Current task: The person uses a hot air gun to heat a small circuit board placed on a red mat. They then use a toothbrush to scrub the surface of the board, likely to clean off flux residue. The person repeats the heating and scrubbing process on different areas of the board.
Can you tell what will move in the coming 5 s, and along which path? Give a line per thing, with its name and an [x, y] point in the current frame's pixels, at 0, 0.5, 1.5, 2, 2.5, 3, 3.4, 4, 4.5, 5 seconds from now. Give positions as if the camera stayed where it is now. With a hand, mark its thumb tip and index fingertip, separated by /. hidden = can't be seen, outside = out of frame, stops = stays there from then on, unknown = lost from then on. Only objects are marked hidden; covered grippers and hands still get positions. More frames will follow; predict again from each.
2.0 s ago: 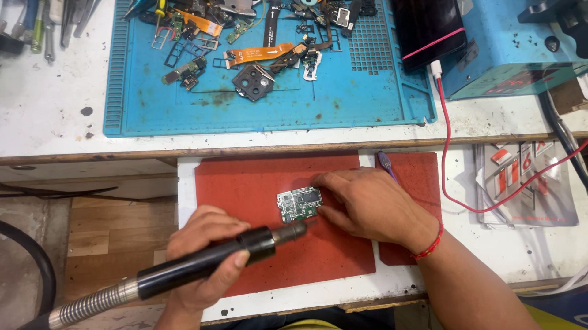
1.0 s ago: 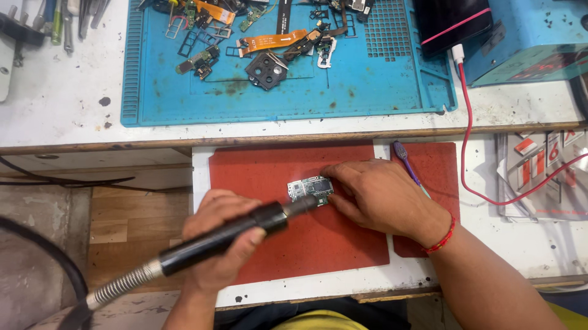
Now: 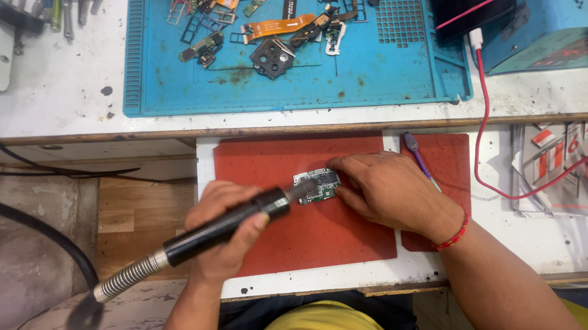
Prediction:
black hot air gun handpiece: [225, 226] [229, 227] [212, 225] [213, 226] [213, 234] [196, 220] [203, 225] [212, 233] [201, 223] [205, 217]
small green circuit board: [317, 185] [317, 186] [324, 186] [330, 173] [329, 174] [328, 170] [331, 172] [324, 173] [323, 175] [314, 181]
left hand: [266, 217]/[259, 196] [264, 215]/[257, 197] [249, 213]/[248, 200] [251, 214]/[247, 196] [244, 214]/[243, 196] [228, 203]/[228, 185] [235, 205]/[233, 189] [246, 218]/[241, 197] [239, 211]/[235, 192] [248, 209]/[241, 192]
right hand: [341, 191]/[335, 167] [340, 191]/[336, 168] [334, 201]/[328, 169] [353, 191]/[333, 172] [352, 186]/[344, 176] [354, 201]/[342, 185] [360, 177]/[354, 170] [351, 184]/[339, 151] [348, 179]/[343, 157] [336, 186]/[329, 164]

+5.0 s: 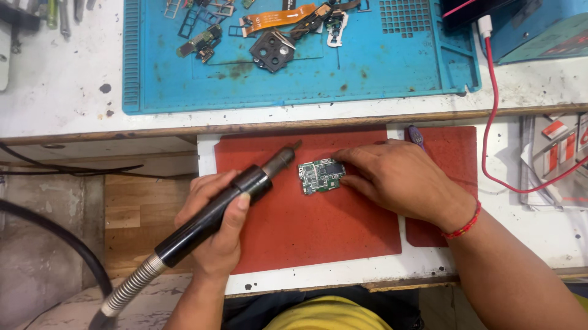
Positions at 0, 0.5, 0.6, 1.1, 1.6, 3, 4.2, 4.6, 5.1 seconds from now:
black hot air gun handpiece: [212, 216] [217, 216] [229, 232] [228, 233] [228, 230] [228, 235] [225, 239] [214, 221] [216, 223]
left hand: [255, 206]/[248, 189] [262, 210]/[254, 189] [264, 214]/[256, 191] [263, 214]/[257, 195] [263, 214]/[257, 195] [255, 215]/[254, 197] [255, 215]/[249, 196] [257, 213]/[249, 194] [262, 212]/[252, 191]
right hand: [345, 181]/[337, 157] [346, 180]/[338, 157] [346, 180]/[339, 156] [341, 175]/[337, 152] [343, 175]/[337, 151] [350, 190]/[336, 157] [351, 185]/[341, 151] stops

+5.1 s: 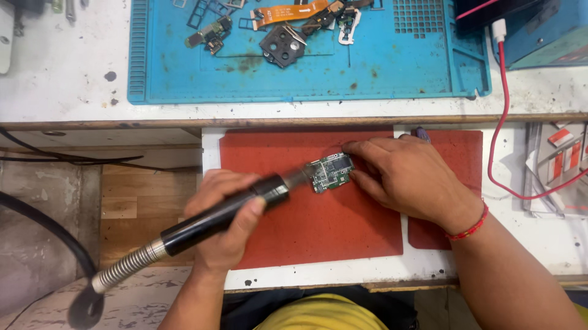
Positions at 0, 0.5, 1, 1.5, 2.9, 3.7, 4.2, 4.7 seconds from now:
black hot air gun handpiece: [223, 215] [218, 209] [226, 209] [231, 219] [222, 207] [227, 216] [218, 209] [206, 206]
left hand: [270, 206]/[261, 185] [262, 201]/[255, 182] [269, 204]/[260, 180] [267, 209]/[261, 188] [268, 202]/[258, 177] [268, 203]/[258, 181] [259, 200]/[252, 180] [246, 196]/[243, 177]

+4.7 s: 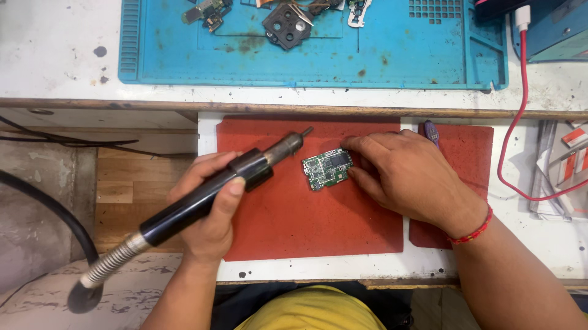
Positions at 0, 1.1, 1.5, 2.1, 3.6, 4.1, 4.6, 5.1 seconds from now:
black hot air gun handpiece: [206, 197] [225, 209] [212, 194] [224, 207] [234, 215] [234, 214] [222, 208] [217, 201]
left hand: [247, 189]/[246, 169] [264, 196]/[256, 174] [260, 190]/[252, 168] [262, 193]/[254, 172] [272, 199]/[263, 174] [274, 202]/[266, 177] [263, 199]/[259, 179] [264, 197]/[257, 175]

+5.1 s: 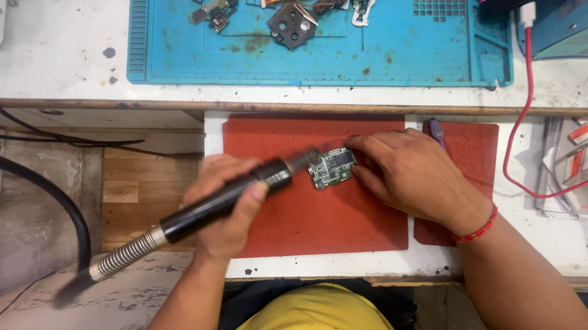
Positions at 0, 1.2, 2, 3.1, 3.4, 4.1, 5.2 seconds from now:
black hot air gun handpiece: [225, 201] [225, 193] [232, 218] [230, 210] [229, 210] [220, 212] [279, 189]
small green circuit board: [333, 168] [332, 166] [338, 161] [346, 171] [343, 171] [335, 170] [332, 183]
left hand: [271, 196]/[264, 175] [272, 194]/[265, 174] [265, 198]/[259, 177] [271, 199]/[264, 177] [270, 204]/[264, 184] [270, 206]/[263, 182] [270, 177]/[265, 157]
right hand: [357, 169]/[354, 142] [358, 171]/[353, 144] [365, 171]/[363, 144] [362, 189]/[358, 154] [359, 190]/[356, 154] [366, 175]/[359, 152] [359, 192]/[355, 159]

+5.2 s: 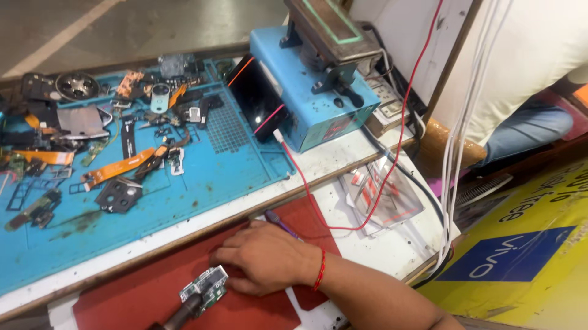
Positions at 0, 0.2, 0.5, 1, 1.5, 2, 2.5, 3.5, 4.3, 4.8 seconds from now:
black hot air gun handpiece: [168, 324] outside outside outside outside outside outside outside outside outside
small green circuit board: [205, 289] [206, 283] [213, 268] [206, 276] [207, 274] [206, 273] [208, 272] [198, 273] [197, 294] [197, 294]
left hand: [153, 316]/[142, 298] [147, 324]/[136, 303] outside/[133, 317] outside/[132, 318] outside/[128, 318] outside/[129, 314] outside/[133, 314] outside/[130, 313] outside outside
right hand: [231, 283]/[217, 258] [231, 280]/[215, 257] [239, 269]/[229, 249] [231, 269]/[217, 249] [230, 268]/[218, 249] [227, 267]/[217, 244] [227, 267]/[215, 245] [208, 285]/[197, 257] [206, 310]/[200, 297] [216, 287]/[210, 255]

